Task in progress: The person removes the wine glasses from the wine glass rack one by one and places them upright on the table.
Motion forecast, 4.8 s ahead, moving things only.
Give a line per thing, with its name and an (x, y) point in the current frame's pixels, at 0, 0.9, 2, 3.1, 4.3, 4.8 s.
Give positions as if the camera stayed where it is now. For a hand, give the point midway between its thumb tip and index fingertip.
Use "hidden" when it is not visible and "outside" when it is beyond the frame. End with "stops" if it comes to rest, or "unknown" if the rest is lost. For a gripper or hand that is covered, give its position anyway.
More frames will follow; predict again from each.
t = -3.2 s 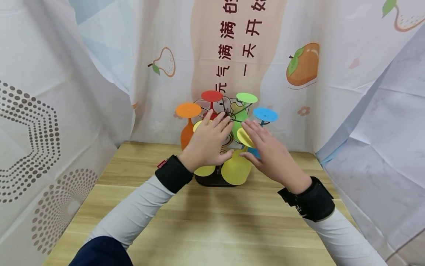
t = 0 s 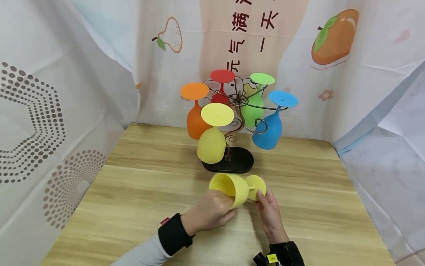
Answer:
yellow plastic wine glass: (238, 189) (143, 157) (131, 155) stops
blue plastic wine glass: (271, 125) (271, 125) (271, 125) (271, 131) (254, 178) (225, 193)
left hand: (232, 211) (143, 166) (272, 132) (278, 124) (235, 193) (228, 205)
right hand: (264, 185) (281, 195) (288, 106) (281, 102) (289, 175) (255, 191)

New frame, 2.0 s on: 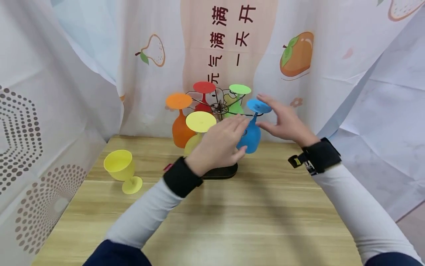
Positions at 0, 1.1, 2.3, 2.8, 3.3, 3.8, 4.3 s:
blue plastic wine glass: (251, 131) (250, 133) (238, 179) (212, 195) (127, 181) (102, 183) (107, 183)
left hand: (251, 133) (255, 127) (222, 193) (215, 206) (129, 194) (98, 193) (125, 151)
right hand: (263, 111) (257, 108) (269, 173) (240, 192) (241, 198) (250, 201) (257, 189)

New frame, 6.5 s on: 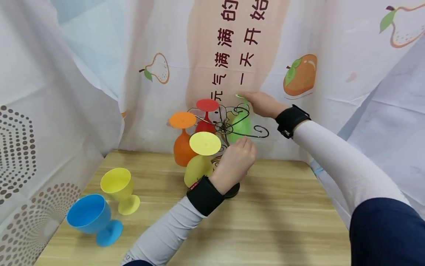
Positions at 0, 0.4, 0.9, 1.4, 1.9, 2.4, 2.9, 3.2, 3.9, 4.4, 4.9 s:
green plastic wine glass: (240, 124) (267, 144) (243, 195) (209, 209) (141, 202) (138, 206) (140, 211) stops
yellow plastic wine glass: (200, 165) (200, 165) (200, 165) (200, 165) (200, 165) (200, 165) (200, 165) (200, 165) (196, 170) (212, 160) (209, 196)
left hand: (254, 148) (262, 155) (239, 215) (209, 228) (146, 214) (141, 217) (190, 149) (219, 145) (203, 139) (219, 130) (206, 169)
right hand: (249, 97) (287, 119) (272, 186) (245, 207) (264, 214) (263, 208) (252, 145) (228, 140) (226, 143) (227, 143) (241, 145)

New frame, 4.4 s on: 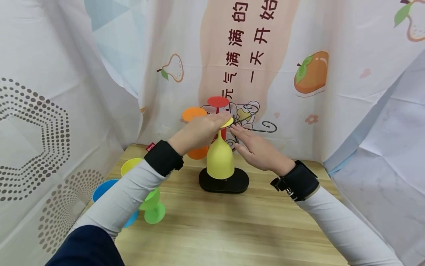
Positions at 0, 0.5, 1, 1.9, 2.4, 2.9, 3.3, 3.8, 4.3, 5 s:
yellow plastic wine glass: (220, 152) (217, 184) (226, 194) (260, 190) (306, 186) (304, 190) (308, 193) stops
orange plastic wine glass: (197, 141) (197, 141) (197, 141) (197, 141) (197, 141) (197, 141) (197, 141) (199, 141) (201, 143) (211, 135)
left hand: (228, 124) (215, 159) (207, 179) (225, 197) (217, 207) (211, 209) (189, 147) (210, 117) (204, 117) (216, 108)
right hand: (236, 137) (248, 137) (254, 200) (271, 195) (313, 195) (312, 201) (294, 149) (233, 136) stops

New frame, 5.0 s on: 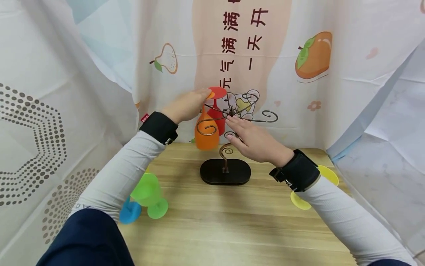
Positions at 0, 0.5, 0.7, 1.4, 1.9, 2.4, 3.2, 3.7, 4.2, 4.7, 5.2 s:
orange plastic wine glass: (207, 127) (206, 140) (199, 145) (212, 186) (235, 195) (237, 200) (329, 214) (337, 215) stops
left hand: (211, 98) (208, 109) (199, 117) (200, 166) (216, 187) (214, 192) (208, 196) (206, 189) (212, 91) (224, 95) (220, 94)
right hand: (230, 129) (229, 129) (230, 128) (244, 199) (249, 206) (250, 207) (341, 229) (330, 195) (238, 137) stops

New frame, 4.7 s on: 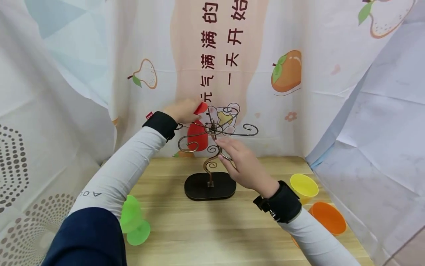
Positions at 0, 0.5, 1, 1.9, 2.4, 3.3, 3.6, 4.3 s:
red plastic wine glass: (197, 132) (201, 132) (200, 130) (174, 136) (165, 185) (221, 211) (254, 194) (278, 207)
left hand: (205, 107) (201, 106) (203, 103) (174, 110) (139, 165) (194, 206) (196, 205) (184, 212)
right hand: (220, 150) (221, 152) (221, 155) (220, 154) (232, 183) (232, 220) (259, 211) (285, 223)

